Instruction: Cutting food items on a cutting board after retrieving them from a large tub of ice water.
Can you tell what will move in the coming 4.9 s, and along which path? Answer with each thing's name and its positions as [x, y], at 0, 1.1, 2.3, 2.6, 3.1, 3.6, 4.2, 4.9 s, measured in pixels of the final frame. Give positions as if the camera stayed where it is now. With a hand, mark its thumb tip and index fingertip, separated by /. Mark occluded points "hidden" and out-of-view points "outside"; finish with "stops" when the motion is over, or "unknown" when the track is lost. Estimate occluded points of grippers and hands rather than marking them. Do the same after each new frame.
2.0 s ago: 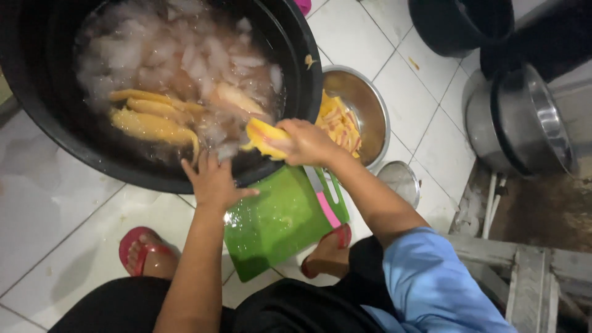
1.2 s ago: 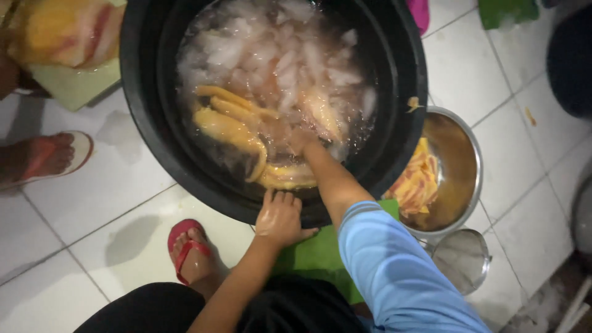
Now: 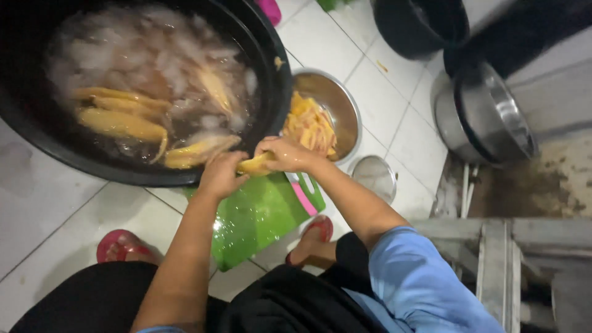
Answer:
pink-handled knife: [299, 191] [265, 203] [298, 171] stops
long yellow fish fillet: [200, 151] [200, 151] [200, 151] [200, 151] [200, 151] [200, 151] [200, 151] [187, 144]
small yellow fish fillet: [256, 165] [268, 190] [270, 186] [261, 191] [263, 194] [273, 193] [320, 155] hidden
left hand: [248, 178]/[247, 156] [254, 216]/[245, 190] [248, 216]/[243, 207] [252, 213]/[238, 198] [247, 204]/[233, 196] [264, 189]/[262, 176] [190, 149]/[177, 157] [193, 153]/[182, 157]
right hand: [264, 168]/[259, 157] [282, 229]/[278, 208] [301, 196]/[305, 176] [260, 194]/[255, 178] [271, 204]/[275, 194] [277, 187]/[272, 182] [323, 149]/[327, 148] [196, 162]/[196, 148]

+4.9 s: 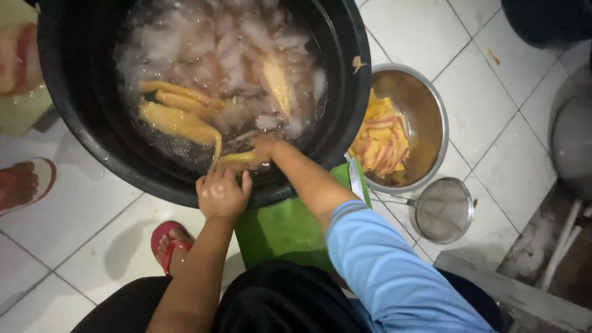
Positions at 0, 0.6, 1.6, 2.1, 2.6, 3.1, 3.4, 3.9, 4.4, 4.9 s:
long yellow fish fillet: [242, 156] [254, 136] [223, 69] stops
bunch of yellow fish fillets: [181, 113] [181, 113] [181, 129] [186, 135] [194, 138] [234, 143] [260, 147] [288, 118] stops
right hand: [249, 168]/[252, 148] [278, 147]/[275, 124] [205, 136]/[200, 116] [254, 136]/[249, 123] [188, 126]/[193, 114] [249, 145]/[235, 121] [269, 152]/[267, 145] [219, 122]/[218, 101] [194, 109]/[195, 101] [226, 149]/[222, 144]

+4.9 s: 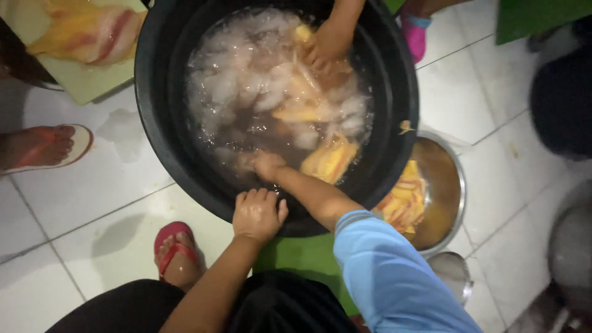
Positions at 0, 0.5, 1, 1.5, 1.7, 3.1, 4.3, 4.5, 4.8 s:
pink-handled knife: [375, 275] [375, 275] [375, 275] [375, 275] [375, 275] [375, 275] [335, 329] [333, 322] [329, 312]
pale yellow-pink fish fillet: hidden [332, 228] [323, 298] [332, 295] [326, 288] [314, 308] [324, 286] stops
yellow fish fillet with red stripe: hidden [321, 202] [312, 280] [332, 277] [329, 270] [314, 251] stops
left hand: [283, 202]/[270, 203] [273, 201]/[269, 203] [286, 263]/[285, 258] [313, 286]/[311, 264] [313, 277]/[302, 258] [320, 297]/[304, 285] [309, 306]/[307, 277] [308, 306]/[307, 277] [309, 305]/[304, 283]
right hand: [254, 173]/[251, 166] [333, 223]/[328, 203] [325, 294]/[317, 276] [346, 293]/[351, 281] [331, 295]/[342, 282] [314, 321]/[317, 305] outside outside outside/[335, 332]

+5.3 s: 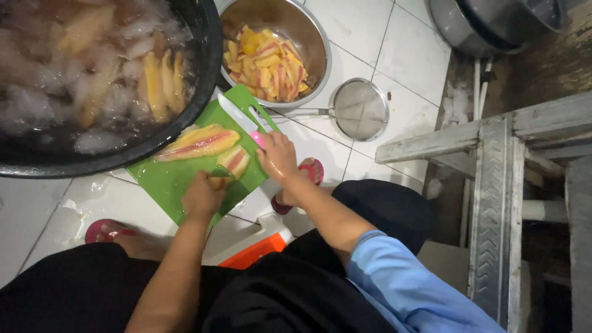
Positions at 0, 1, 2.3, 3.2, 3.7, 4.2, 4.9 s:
pink-handled knife: [250, 129] [245, 127] [245, 127] [245, 127] [245, 127] [245, 127] [257, 161]
pale yellow-pink fish fillet: [231, 165] [242, 164] [285, 83] hidden hidden hidden hidden
yellow fish fillet with red stripe: [198, 143] [198, 143] [198, 143] [194, 145] [215, 180] [224, 175] [232, 163]
left hand: [226, 192]/[211, 181] [206, 177]/[197, 179] [201, 151]/[191, 136] [189, 165]/[181, 153] [209, 182]/[209, 172] [199, 176]/[189, 160] [215, 174]/[206, 170]
right hand: [256, 151]/[257, 135] [251, 163]/[259, 160] [279, 72]/[279, 66] [206, 158]/[204, 137] [224, 188]/[212, 176] [236, 169]/[226, 156] [261, 174]/[265, 166]

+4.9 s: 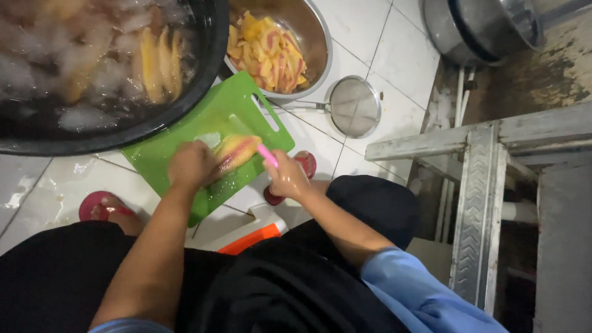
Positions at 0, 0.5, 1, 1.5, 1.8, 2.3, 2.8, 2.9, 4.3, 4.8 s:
pink-handled knife: [263, 151] [252, 174] [249, 159] [247, 113] stops
green cutting board: [209, 148] [209, 148] [209, 148] [209, 148] [209, 148] [209, 148] [209, 148] [209, 148] [221, 159] [212, 158]
yellow fish fillet with red stripe: [235, 152] [240, 149] [240, 147] [224, 143] [222, 147] [235, 151] [250, 150] [261, 141] hidden hidden
left hand: [218, 161]/[207, 157] [230, 169]/[220, 156] [216, 163]/[211, 156] [208, 152]/[201, 152] [200, 146]/[194, 147] [211, 147]/[210, 149] [242, 154]/[225, 146] [223, 156]/[204, 141] [172, 176]/[171, 154] [192, 158]/[200, 135]
right hand: [266, 164]/[269, 157] [261, 194]/[272, 192] [255, 174]/[263, 174] [237, 144]/[242, 126] [231, 162]/[243, 138] [240, 146]/[243, 147] [249, 142]/[243, 133] [260, 126]/[251, 121] [252, 146]/[242, 127] [238, 151]/[228, 132]

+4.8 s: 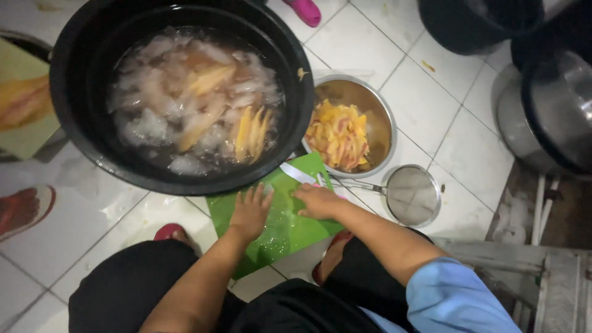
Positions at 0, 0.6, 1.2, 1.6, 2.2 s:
small ice chunk: [267, 191] [286, 208] [300, 199] [326, 166] hidden
left hand: [259, 212]/[270, 194] [278, 215]/[278, 213] [287, 211]/[288, 207] [276, 216]/[277, 200] [259, 227]/[256, 201]
right hand: [298, 214]/[293, 196] [300, 215]/[294, 200] [297, 212]/[293, 200] [337, 162]/[330, 166] [465, 143]/[455, 142]

